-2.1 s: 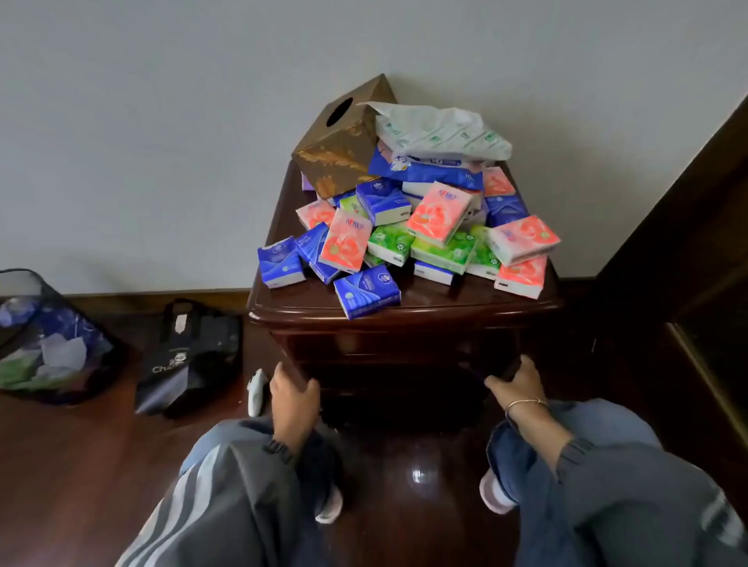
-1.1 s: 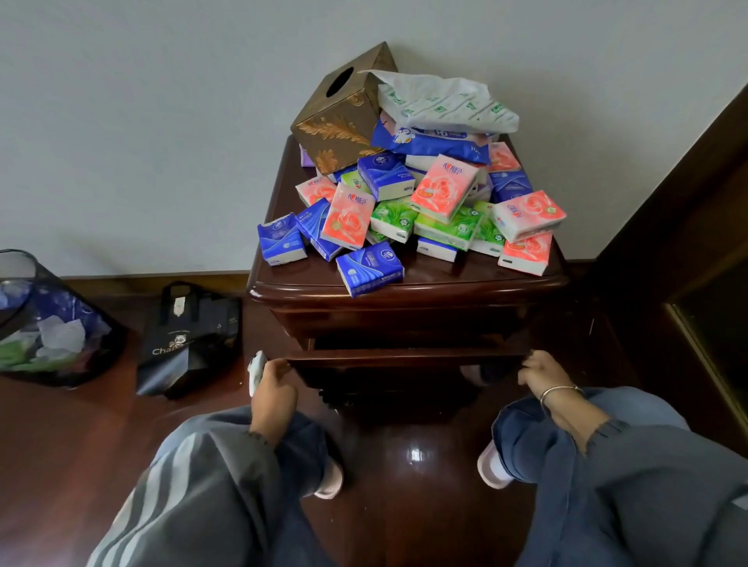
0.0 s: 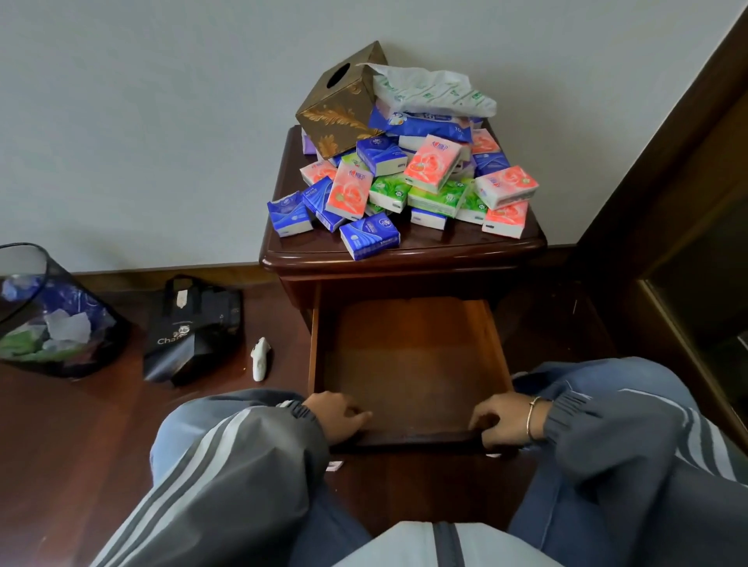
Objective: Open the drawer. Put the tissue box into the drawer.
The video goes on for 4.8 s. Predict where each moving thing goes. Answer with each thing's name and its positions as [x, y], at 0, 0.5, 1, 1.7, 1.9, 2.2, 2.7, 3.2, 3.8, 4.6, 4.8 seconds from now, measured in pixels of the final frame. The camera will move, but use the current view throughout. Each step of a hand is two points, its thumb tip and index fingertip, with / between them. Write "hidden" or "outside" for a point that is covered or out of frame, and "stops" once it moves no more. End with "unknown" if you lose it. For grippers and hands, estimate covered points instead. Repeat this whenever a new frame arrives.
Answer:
pink tissue pack: [348, 191] [348, 191] [348, 191] [353, 175] [332, 157] [373, 244] [295, 282] [284, 291] [272, 305] [283, 311] [285, 322]
pink tissue pack: [506, 187] [506, 187] [506, 187] [506, 180] [510, 163] [395, 215] [280, 265] [269, 274] [258, 283] [267, 290] [269, 301]
blue tissue pack: [323, 203] [323, 203] [323, 203] [323, 203] [323, 203] [323, 203] [323, 203] [324, 203] [325, 176] [364, 240] [363, 245]
blue tissue pack: [369, 236] [369, 236] [369, 236] [369, 236] [369, 236] [369, 236] [369, 236] [369, 236] [369, 236] [366, 254] [363, 258]
left hand: [371, 412]/[353, 418] [373, 414]/[341, 436] [343, 240]/[334, 230] [359, 181]/[332, 177] [344, 151]/[324, 154] [364, 195]/[401, 208] [287, 250]/[302, 255] [272, 261]/[287, 265] [257, 269]/[273, 270] [269, 278]/[285, 280] [271, 288]/[288, 292]
right hand: [479, 436]/[467, 426] [465, 427]/[471, 430] [534, 216]/[539, 203] [490, 191]/[520, 172] [514, 165]/[532, 146] [403, 199]/[394, 177] [363, 242]/[367, 215] [320, 222]/[340, 205] [317, 194]/[336, 152] [377, 259]/[343, 227] [367, 258]/[338, 230]

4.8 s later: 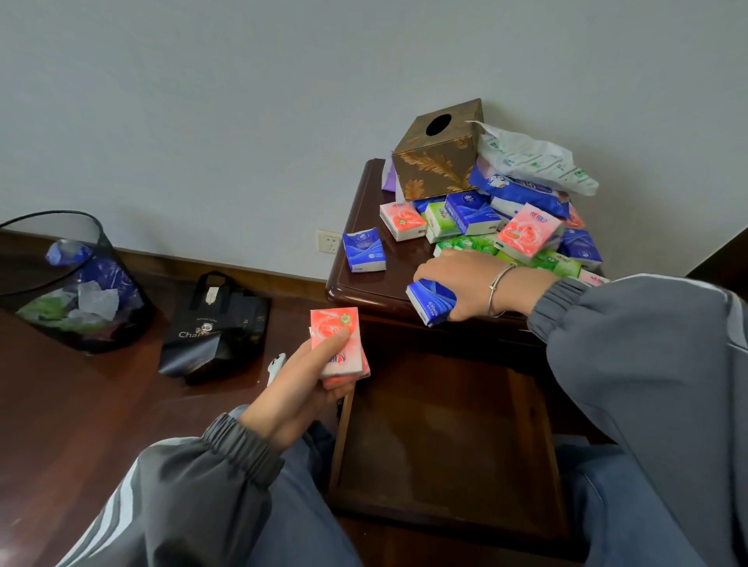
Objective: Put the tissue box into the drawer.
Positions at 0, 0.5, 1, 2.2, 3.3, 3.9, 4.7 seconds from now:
pink tissue pack: [348, 367] [317, 393] [292, 414] [297, 394] [393, 463] [385, 470] [380, 479]
pink tissue pack: [337, 341] [320, 380] [278, 393] [298, 375] [396, 449] [400, 471] [395, 471]
blue tissue pack: [435, 298] [420, 443] [391, 476] [358, 466] stops
blue tissue pack: [425, 307] [413, 451] [388, 492] hidden hidden hidden hidden
left hand: [347, 331]/[355, 334] [332, 372]/[335, 378] [291, 376]/[300, 375] [306, 364]/[305, 368] [403, 459]/[394, 428] [358, 440]/[351, 437] [361, 441]/[352, 437]
right hand: [441, 314]/[414, 278] [427, 440]/[404, 420] [425, 484]/[389, 424] [358, 474]/[361, 444] [395, 447]/[393, 434] [402, 470]/[408, 442] [395, 459]/[398, 448]

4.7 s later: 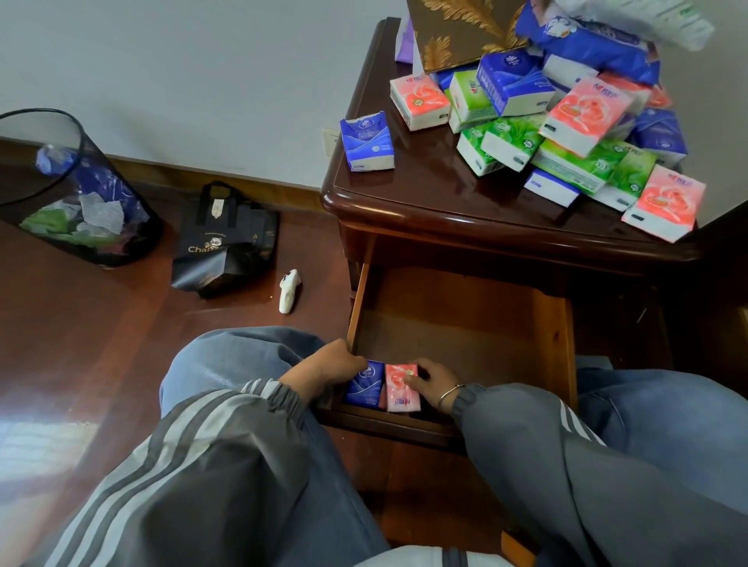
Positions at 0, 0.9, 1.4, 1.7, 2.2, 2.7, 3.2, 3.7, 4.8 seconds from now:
pink tissue pack: [586, 115] [586, 115] [586, 115] [586, 115] [586, 115] [589, 115] [557, 127] [507, 188] [452, 202]
pink tissue pack: [664, 203] [664, 203] [664, 203] [667, 204] [659, 202] [660, 207] [708, 201] [533, 218] [453, 189]
green tissue pack: [579, 161] [579, 161] [579, 161] [579, 161] [579, 161] [579, 161] [579, 161] [579, 161] [658, 146]
left hand: [367, 360]/[358, 355] [362, 348]/[352, 340] [449, 242]/[451, 215] [496, 171]/[477, 128] [602, 143]/[555, 92] [600, 132]/[559, 90] [579, 149]/[535, 128] [544, 183]/[554, 197] [474, 172]/[453, 180]
right hand: [403, 376]/[407, 365] [408, 381]/[413, 382] [667, 244]/[669, 216] [633, 226]/[676, 182] [615, 226]/[658, 183] [632, 224]/[657, 200] [677, 217]/[723, 188] [576, 214]/[563, 174] [640, 149]/[685, 141]

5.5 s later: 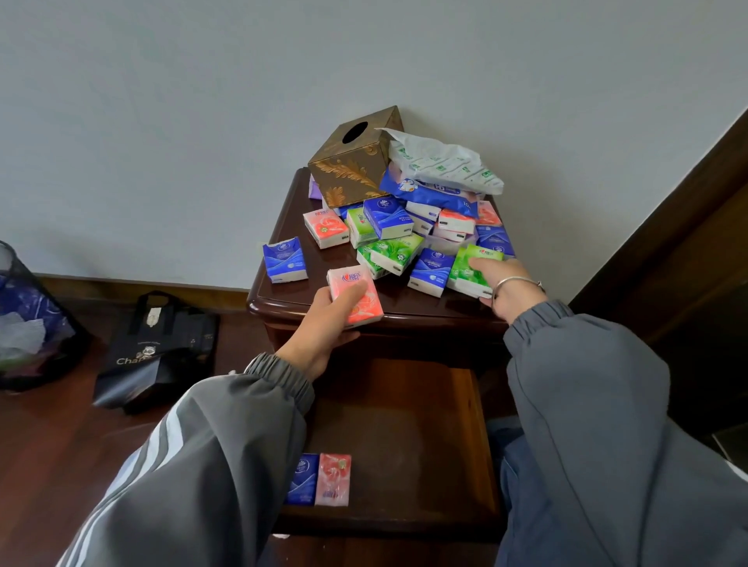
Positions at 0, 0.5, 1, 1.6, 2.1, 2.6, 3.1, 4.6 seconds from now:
pink tissue pack: hidden hidden [331, 339] hidden hidden hidden [344, 422] hidden
pink tissue pack: [354, 295] [354, 295] [315, 350] [271, 417] [283, 415] [286, 416] [329, 425] [395, 484]
green tissue pack: [479, 264] [469, 270] [476, 382] [377, 481] [367, 485] stops
green tissue pack: [466, 278] [459, 282] [439, 369] [361, 483] hidden hidden hidden hidden
left hand: [363, 281]/[354, 285] [363, 281]/[353, 285] [329, 338]/[339, 328] [281, 408]/[270, 414] [292, 406]/[285, 414] [294, 404]/[285, 412] [338, 415]/[344, 418] [302, 420]/[286, 428]
right hand: [464, 261]/[483, 258] [457, 264]/[469, 271] [464, 380]/[447, 366] [369, 488]/[373, 477] [363, 483]/[369, 472] [363, 478]/[368, 451] [334, 441]/[337, 425] [402, 489]/[397, 483]

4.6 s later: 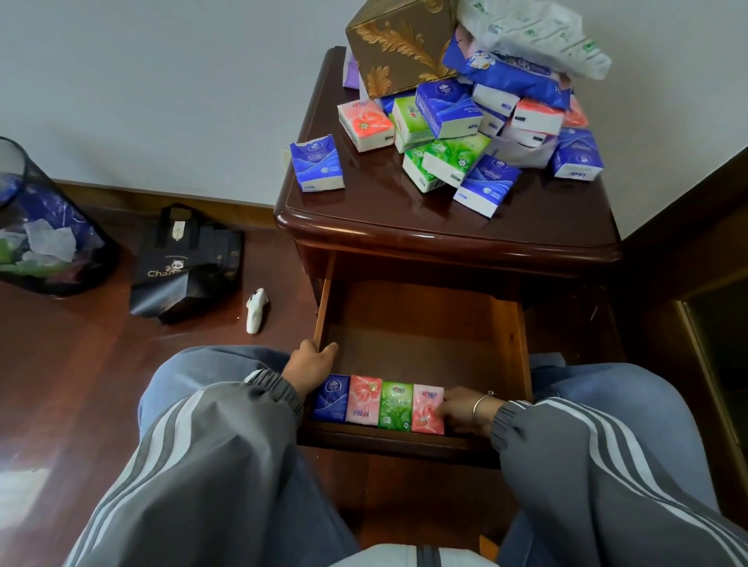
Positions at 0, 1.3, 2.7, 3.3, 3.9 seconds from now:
blue tissue pack: [317, 164] [317, 164] [356, 188] [429, 207] [334, 161]
blue tissue pack: [486, 186] [486, 186] [528, 222] [443, 218] [357, 182]
left hand: [334, 342]/[318, 348] [274, 196]/[268, 188] [345, 191]/[345, 196] [420, 194]/[461, 217] [366, 153]/[369, 152]
right hand: [435, 414]/[428, 408] [558, 217]/[557, 202] [505, 243]/[535, 221] [435, 235]/[448, 191] [477, 154]/[474, 181]

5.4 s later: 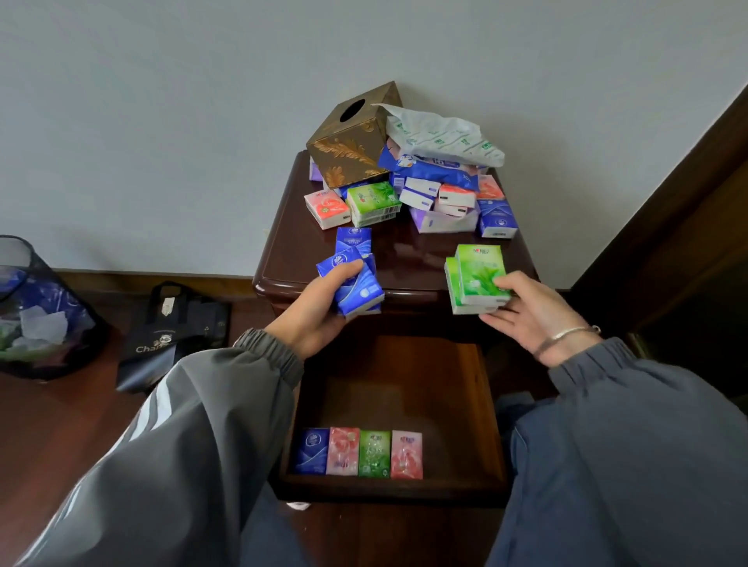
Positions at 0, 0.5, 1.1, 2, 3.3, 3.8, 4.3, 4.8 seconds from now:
blue tissue pack: [354, 292] [339, 404] [341, 411] [351, 414] [472, 439] hidden hidden hidden
blue tissue pack: [351, 282] [335, 403] [334, 409] [359, 411] [472, 427] [465, 455] [465, 456] [467, 460]
pair of green tissue packs: [478, 279] [441, 437] [445, 458] [437, 459] stops
left hand: [365, 265]/[374, 265] [348, 390]/[347, 394] [349, 397]/[342, 400] [372, 400]/[374, 400] [320, 387]/[299, 383] [310, 415]/[293, 416] stops
right hand: [489, 281]/[488, 280] [443, 432]/[452, 428] [446, 445]/[445, 421] [401, 395]/[405, 383] [468, 427]/[479, 415] [465, 452]/[469, 428] [468, 441]/[455, 424] [465, 451]/[454, 433]

